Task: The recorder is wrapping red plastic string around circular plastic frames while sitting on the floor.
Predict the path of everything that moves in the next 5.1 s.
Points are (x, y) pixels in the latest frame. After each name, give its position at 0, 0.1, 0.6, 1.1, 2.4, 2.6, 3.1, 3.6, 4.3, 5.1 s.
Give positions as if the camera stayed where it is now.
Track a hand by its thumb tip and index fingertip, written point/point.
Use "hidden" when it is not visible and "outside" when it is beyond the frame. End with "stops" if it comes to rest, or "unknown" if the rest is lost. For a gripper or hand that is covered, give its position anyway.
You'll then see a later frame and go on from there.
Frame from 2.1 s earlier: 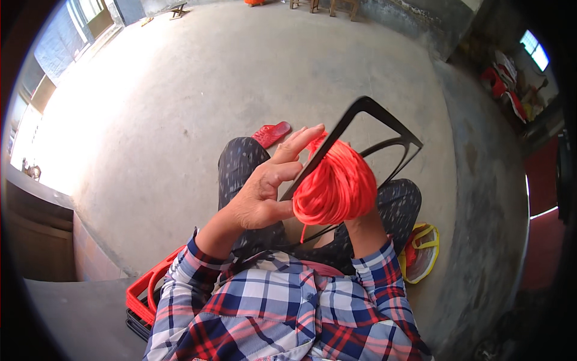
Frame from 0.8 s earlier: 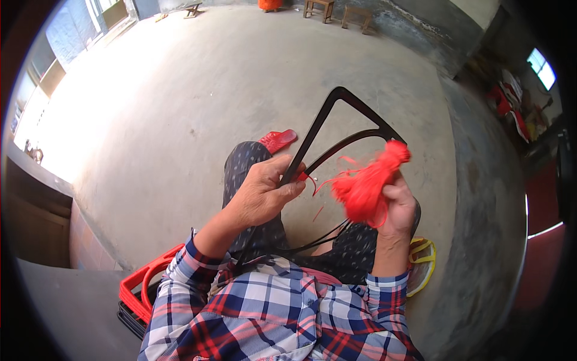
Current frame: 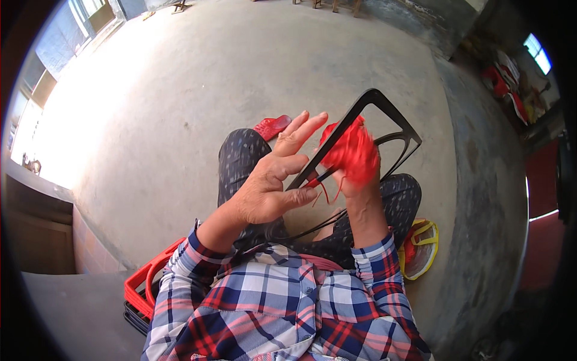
black plastic frame with circular ring: (335, 176) (332, 171) (313, 156) (331, 167) (320, 159) (318, 159) (315, 157) (342, 174) (324, 161) (340, 171)
bundle of red plastic string: (350, 152) (341, 130) (363, 225) (341, 159) (366, 224) (364, 226) (349, 175) (341, 175) (380, 208) (343, 167)
left hand: (312, 196)/(311, 181) (313, 191)/(306, 178) (292, 164)/(291, 149) (305, 176)/(309, 168) (298, 166)/(304, 139) (300, 166)/(305, 139) (290, 167)/(291, 158) (313, 200)/(336, 170) (303, 172)/(306, 161) (317, 180)/(320, 172)
right hand: (365, 127)/(349, 118) (372, 138)/(358, 125) (404, 224)/(369, 202) (349, 148)/(352, 124) (395, 227)/(360, 207) (394, 230)/(360, 207) (364, 172)/(362, 136) (340, 159)/(330, 143) (422, 205)/(394, 187) (348, 148)/(351, 125)

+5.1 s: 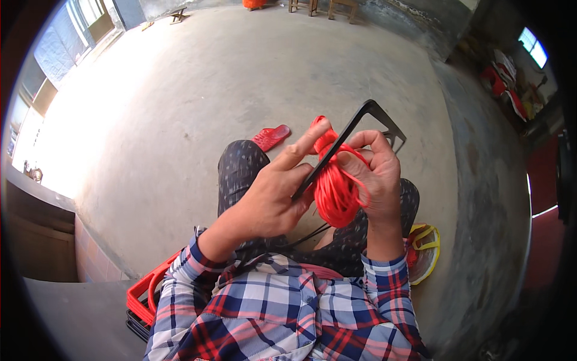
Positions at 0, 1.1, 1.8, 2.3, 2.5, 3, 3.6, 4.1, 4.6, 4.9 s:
black plastic frame with circular ring: (334, 180) (319, 156) (330, 174) (340, 182) (329, 170) (320, 164) (339, 177) (337, 176) (321, 152) (313, 156)
bundle of red plastic string: (336, 177) (349, 203) (339, 164) (350, 140) (370, 192) (388, 181) (339, 174) (348, 152) (361, 204) (386, 171)
left hand: (311, 190)/(314, 182) (304, 165)/(306, 150) (308, 186)/(324, 171) (324, 207)/(324, 189) (313, 182)/(314, 165) (298, 173)/(299, 160) (312, 195)/(337, 170) (322, 198)/(321, 180) (303, 157)/(305, 140) (291, 165)/(295, 150)
right hand: (341, 158)/(344, 135) (377, 214)/(342, 195) (351, 150)/(348, 138) (376, 146)/(357, 123) (397, 184)/(379, 168) (411, 164)/(393, 154) (382, 151)/(357, 140) (378, 155)/(361, 142) (394, 192)/(354, 188) (414, 155)/(402, 145)

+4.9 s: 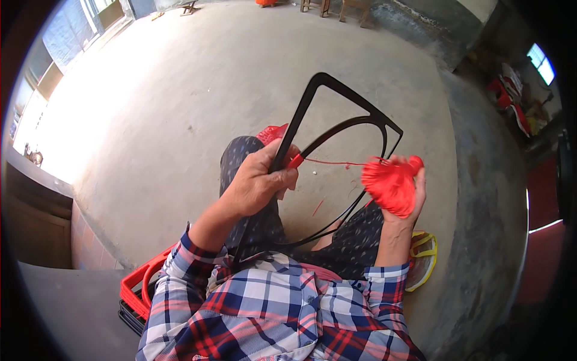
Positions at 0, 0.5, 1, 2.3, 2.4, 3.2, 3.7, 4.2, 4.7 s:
black plastic frame with circular ring: (317, 166) (338, 179) (341, 187) (340, 183) (346, 186) (314, 164) (305, 164) (329, 176) (333, 184)
bundle of red plastic string: (391, 184) (334, 180) (349, 149) (343, 181) (352, 181) (380, 274) (393, 199) (340, 168) (349, 127)
left hand: (293, 174)/(298, 158) (313, 192)/(337, 156) (318, 211)/(326, 188) (307, 197)/(340, 163) (312, 209)/(344, 170) (290, 167)/(296, 156) (283, 170)/(290, 151) (302, 186)/(329, 149) (312, 204)/(318, 183)
right hand: (423, 169)/(410, 158) (378, 159)/(362, 155) (382, 153)/(367, 141) (381, 160)/(366, 150) (371, 169)/(353, 157) (418, 270)/(378, 270) (414, 180)/(397, 168) (383, 154)/(371, 144) (381, 144)/(363, 131)

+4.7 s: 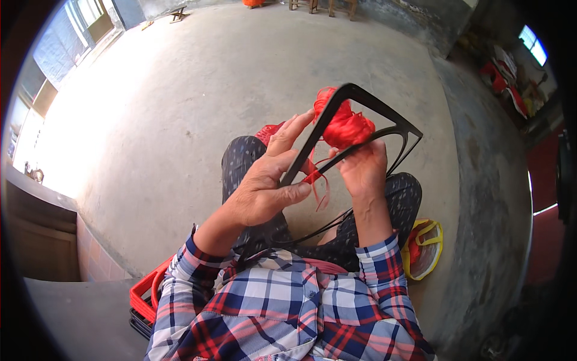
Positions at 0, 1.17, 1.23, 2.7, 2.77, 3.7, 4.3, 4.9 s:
black plastic frame with circular ring: (330, 173) (324, 171) (331, 180) (316, 169) (319, 172) (330, 185) (324, 182) (310, 167)
bundle of red plastic string: (343, 121) (337, 172) (342, 168) (353, 237) (349, 238) (328, 183) (354, 185) (371, 211)
left hand: (312, 194)/(316, 173) (293, 184)/(304, 168) (301, 189)/(317, 172) (285, 155)/(287, 159) (286, 150)/(286, 161) (300, 195)/(319, 165) (300, 186)/(298, 181) (288, 164)/(289, 143)
right hand: (375, 135)/(357, 123) (353, 169)/(355, 139) (347, 159)/(351, 134) (400, 229)/(359, 213) (395, 230)/(353, 214) (367, 157)/(347, 153) (387, 174)/(371, 155) (404, 182)/(378, 178)

